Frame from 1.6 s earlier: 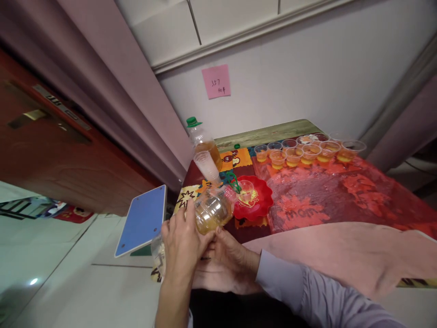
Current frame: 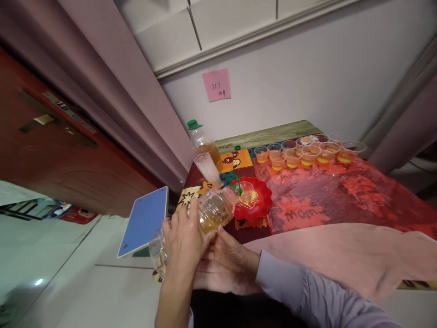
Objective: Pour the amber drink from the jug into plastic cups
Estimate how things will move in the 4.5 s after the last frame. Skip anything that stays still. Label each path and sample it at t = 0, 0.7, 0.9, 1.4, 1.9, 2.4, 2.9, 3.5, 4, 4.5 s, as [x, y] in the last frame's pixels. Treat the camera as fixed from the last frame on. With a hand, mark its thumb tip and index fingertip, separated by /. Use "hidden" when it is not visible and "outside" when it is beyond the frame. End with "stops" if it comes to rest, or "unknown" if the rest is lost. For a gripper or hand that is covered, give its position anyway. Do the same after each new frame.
open clear jug with green handle: [201, 218] [201, 218] [201, 219] [200, 219] [201, 219] [201, 220] [183, 218] [177, 225] stops
clear plastic cup: [245, 192] [245, 192] [245, 192] [245, 192] [245, 192] [245, 192] [245, 192] [245, 192] [243, 192] [252, 164]
left hand: [208, 226]/[194, 198] [208, 227]/[194, 199] [208, 227]/[194, 199] [208, 227]/[194, 200] [208, 226]/[194, 199] [209, 227]/[193, 199] [196, 228]/[163, 215] [188, 239]/[166, 228] stops
right hand: [219, 223]/[201, 234] [219, 224]/[201, 236] [219, 224]/[200, 233] [219, 225]/[198, 236] [219, 224]/[198, 235] [220, 225]/[198, 231] [208, 243]/[205, 214] [221, 216]/[220, 208] [241, 197]/[247, 184] [248, 166]/[255, 158]

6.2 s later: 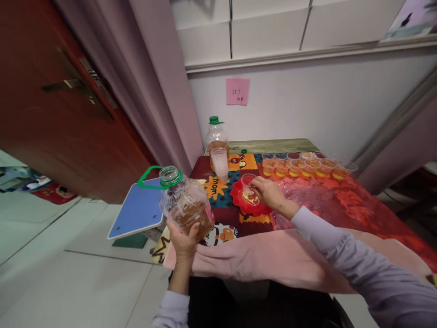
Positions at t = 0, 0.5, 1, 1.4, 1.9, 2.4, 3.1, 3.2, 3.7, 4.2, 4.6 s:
open clear jug with green handle: [187, 207] [186, 207] [186, 208] [186, 207] [181, 203] [214, 195] stops
left hand: [198, 221]/[174, 210] [197, 220]/[175, 209] [197, 219]/[176, 210] [198, 220]/[176, 209] [197, 216]/[172, 205] [221, 207]/[196, 186] [217, 209]/[201, 185] [217, 208]/[203, 184] [219, 207]/[208, 181] stops
right hand: [250, 188]/[248, 189] [256, 192]/[252, 188] [257, 189]/[255, 190] [257, 190]/[253, 182] [202, 223]/[208, 198] [221, 210]/[214, 200] [222, 214]/[208, 214] [224, 214]/[208, 212] [227, 211]/[211, 211] [229, 210]/[212, 213] [229, 210]/[212, 215]

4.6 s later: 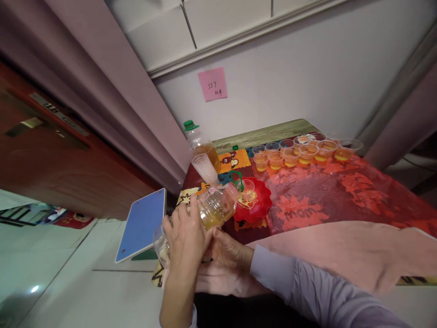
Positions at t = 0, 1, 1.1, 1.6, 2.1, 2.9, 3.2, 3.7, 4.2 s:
open clear jug with green handle: [201, 216] [202, 215] [202, 216] [202, 216] [202, 217] [202, 216] [202, 215] [202, 216] [201, 204]
left hand: [209, 224]/[192, 195] [209, 224]/[192, 195] [209, 224]/[192, 195] [209, 224]/[193, 196] [209, 224]/[193, 196] [208, 224]/[193, 196] [209, 224]/[193, 196] [209, 224]/[192, 196] [210, 219]/[176, 198]
right hand: [215, 230]/[200, 235] [215, 230]/[200, 235] [215, 229]/[200, 235] [214, 230]/[199, 233] [215, 229]/[198, 233] [214, 230]/[198, 235] [216, 230]/[200, 236] [214, 230]/[201, 237] [208, 232]/[205, 212]

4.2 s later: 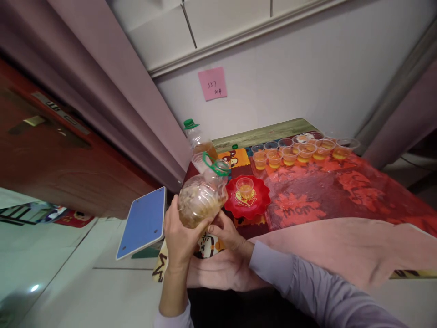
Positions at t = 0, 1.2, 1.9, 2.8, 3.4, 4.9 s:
open clear jug with green handle: [200, 201] [181, 210] [179, 212] [178, 213] [182, 209] [179, 212]
clear plastic cup: [245, 189] [247, 187] [325, 158] [337, 159] [347, 159] [347, 159]
left hand: [209, 216]/[176, 195] [199, 225]/[173, 218] stops
right hand: [207, 228]/[204, 209] [243, 194]/[248, 178] [315, 163]/[328, 156] unknown

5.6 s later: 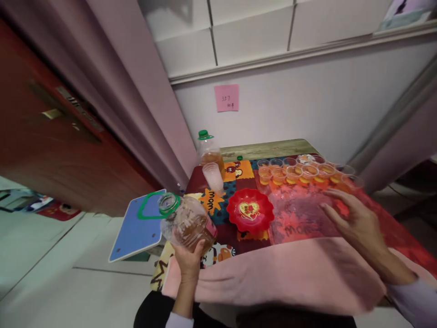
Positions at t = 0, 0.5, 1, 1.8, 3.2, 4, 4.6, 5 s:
open clear jug with green handle: [190, 225] [194, 225] [195, 225] [189, 222] [210, 232] [210, 228] stops
clear plastic cup: hidden [211, 173] [210, 168] [253, 205] stops
left hand: [202, 237]/[178, 227] [204, 241]/[178, 229] [205, 241]/[179, 229] [204, 237]/[178, 227] [211, 248]/[201, 218] [211, 243]/[203, 214] [211, 241]/[205, 211] [212, 240]/[205, 211]
right hand: [324, 206]/[322, 196] [213, 175]/[213, 177] [213, 168]/[213, 170] [258, 209]/[251, 207] [270, 249]/[264, 248] [270, 253]/[263, 253] stops

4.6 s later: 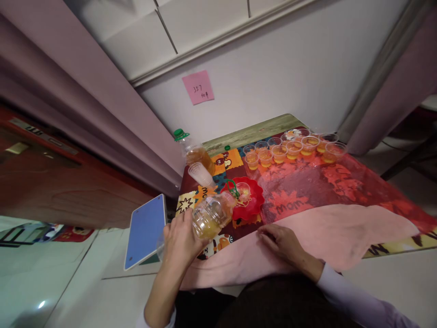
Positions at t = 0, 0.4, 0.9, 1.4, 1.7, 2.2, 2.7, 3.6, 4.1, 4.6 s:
open clear jug with green handle: [201, 224] [201, 224] [199, 224] [199, 223] [204, 213] [184, 236] [183, 238] [179, 239] [182, 237] [185, 236]
clear plastic cup: [242, 192] [242, 192] [242, 192] [242, 192] [242, 192] [242, 192] [241, 192] [308, 155] [307, 156] [301, 160]
left hand: [204, 237]/[194, 211] [205, 236]/[194, 210] [203, 236]/[191, 211] [202, 236]/[190, 210] [207, 229]/[187, 208] [199, 240]/[178, 235] [198, 242]/[178, 238] [197, 241]/[184, 239] unknown
right hand: [264, 235]/[258, 235] [264, 235]/[258, 235] [264, 234]/[258, 235] [264, 235]/[258, 236] [264, 235]/[258, 236] [262, 228]/[257, 228] [241, 199]/[241, 181] [301, 158]/[313, 149] [310, 159]/[308, 159] [282, 153]/[281, 150]

